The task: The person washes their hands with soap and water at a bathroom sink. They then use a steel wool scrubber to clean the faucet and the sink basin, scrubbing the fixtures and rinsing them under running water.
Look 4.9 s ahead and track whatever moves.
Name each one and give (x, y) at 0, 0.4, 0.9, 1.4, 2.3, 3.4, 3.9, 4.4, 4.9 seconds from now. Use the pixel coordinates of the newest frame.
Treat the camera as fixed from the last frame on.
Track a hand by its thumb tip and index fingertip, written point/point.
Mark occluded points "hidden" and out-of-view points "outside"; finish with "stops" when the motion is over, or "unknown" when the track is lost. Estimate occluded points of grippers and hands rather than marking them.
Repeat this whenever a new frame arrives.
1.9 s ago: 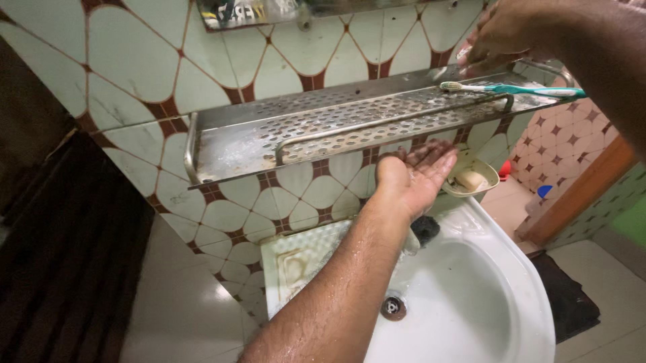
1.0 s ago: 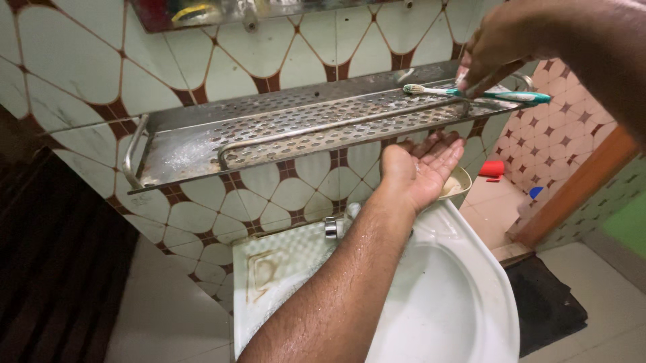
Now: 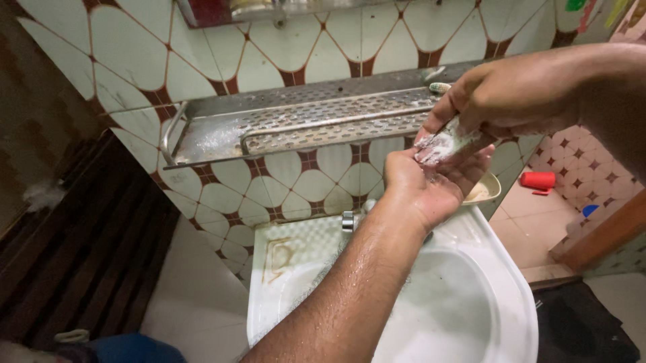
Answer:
cream-colored soap bar: (478, 191) (478, 191) (478, 191) (478, 191) (478, 191) (441, 155) stops
left hand: (427, 146)/(466, 136) (422, 155)/(452, 143) (411, 193)/(434, 178) (407, 187)/(421, 178) (412, 204)/(440, 195) (418, 206)/(446, 197) (421, 206)/(448, 197) (414, 208)/(442, 199) (416, 208)/(446, 201)
right hand: (460, 134)/(426, 140) (455, 160)/(432, 154) (435, 177)/(419, 185) (450, 155)/(424, 155) (452, 165)/(446, 164) (433, 176)/(474, 169) (431, 176)/(468, 169) (432, 179)/(468, 174) (436, 181)/(466, 174)

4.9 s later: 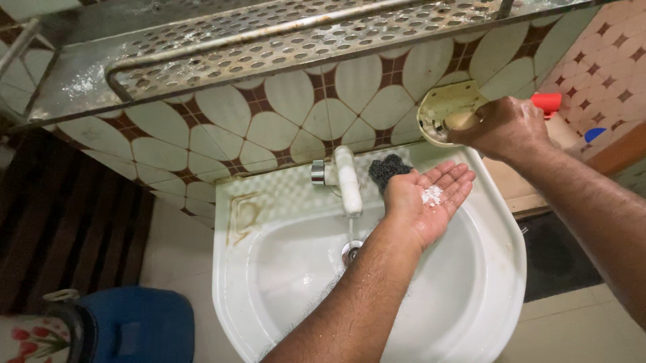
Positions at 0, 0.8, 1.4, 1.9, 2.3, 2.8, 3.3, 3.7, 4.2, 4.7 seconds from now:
cream-colored soap bar: (461, 120) (326, 271) (326, 271) (351, 257) (356, 248) (412, 259) outside hidden hidden outside
left hand: (418, 171)/(453, 164) (409, 225)/(444, 223) (390, 267)/(420, 260) (357, 245)/(388, 238) (350, 245)/(383, 237) (372, 240)/(404, 234) (505, 208)/(542, 211) outside outside outside
right hand: (444, 138)/(480, 128) (440, 178)/(450, 173) (390, 242)/(401, 226) (383, 243)/(398, 232) (386, 249)/(393, 243) (422, 219)/(428, 225) (578, 221)/(551, 230) outside outside outside

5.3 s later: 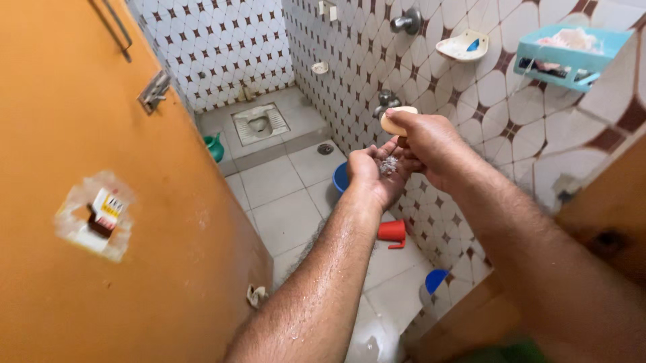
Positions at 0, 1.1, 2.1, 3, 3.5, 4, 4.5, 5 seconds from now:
cream-colored soap bar: (399, 119) hidden (453, 47) hidden hidden hidden hidden hidden
left hand: (375, 150)/(402, 139) (398, 98)/(424, 94) (394, 98)/(421, 94) (311, 148)/(331, 132) (246, 236)/(255, 212) outside outside outside
right hand: (393, 111)/(392, 131) (473, 51)/(473, 59) (487, 49)/(468, 49) (349, 97)/(319, 97) (249, 206)/(222, 221) outside outside outside

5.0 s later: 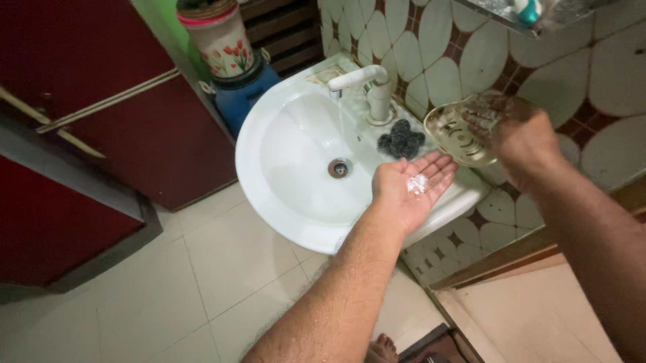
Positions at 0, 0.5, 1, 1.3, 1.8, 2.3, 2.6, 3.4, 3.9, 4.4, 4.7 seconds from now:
left hand: (407, 161)/(441, 154) (399, 145)/(432, 141) (410, 88)/(445, 87) (433, 70)/(451, 65) (439, 67)/(458, 77) (464, 83)/(465, 80) (454, 97)/(473, 75) (443, 88)/(453, 79) (424, 31)/(435, 31) outside outside
right hand: (499, 127)/(502, 116) (485, 140)/(472, 112) (492, 98)/(488, 92) (491, 86)/(487, 84) (501, 94)/(487, 97) (518, 93)/(494, 95) (488, 109)/(491, 96) (474, 113)/(487, 101) (492, 3)/(467, 11) outside outside

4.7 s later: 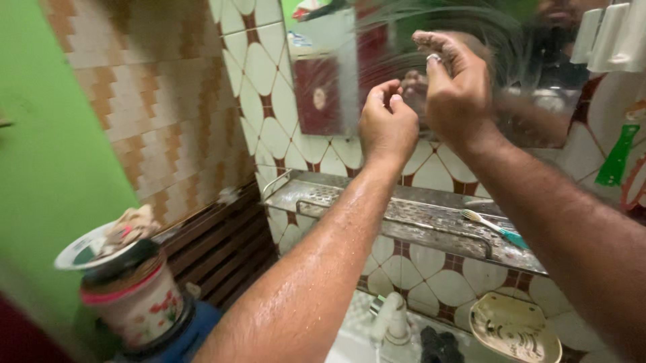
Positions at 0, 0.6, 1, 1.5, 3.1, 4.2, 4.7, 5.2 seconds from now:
left hand: (395, 96)/(395, 86) (425, 104)/(421, 58) (435, 84)/(415, 30) (408, 48)/(386, 10) (368, 42)/(352, 1) (383, 89)/(360, 59) (405, 69)/(385, 22) (439, 27)/outside
right hand: (433, 60)/(417, 40) (433, 85)/(468, 28) (455, 75)/(493, 10) (406, 45)/outside (369, 102)/(371, 52) unknown

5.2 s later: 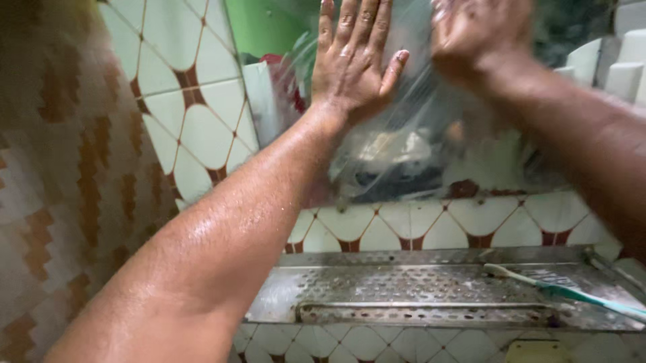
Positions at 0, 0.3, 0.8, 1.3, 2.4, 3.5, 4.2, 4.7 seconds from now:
left hand: (404, 52)/outside (404, 65)/outside (380, 1)/outside (327, 54)/(279, 31) (353, 283)/(380, 247) (293, 288)/(320, 258) (298, 244)/(322, 252) (326, 244)/(344, 255)

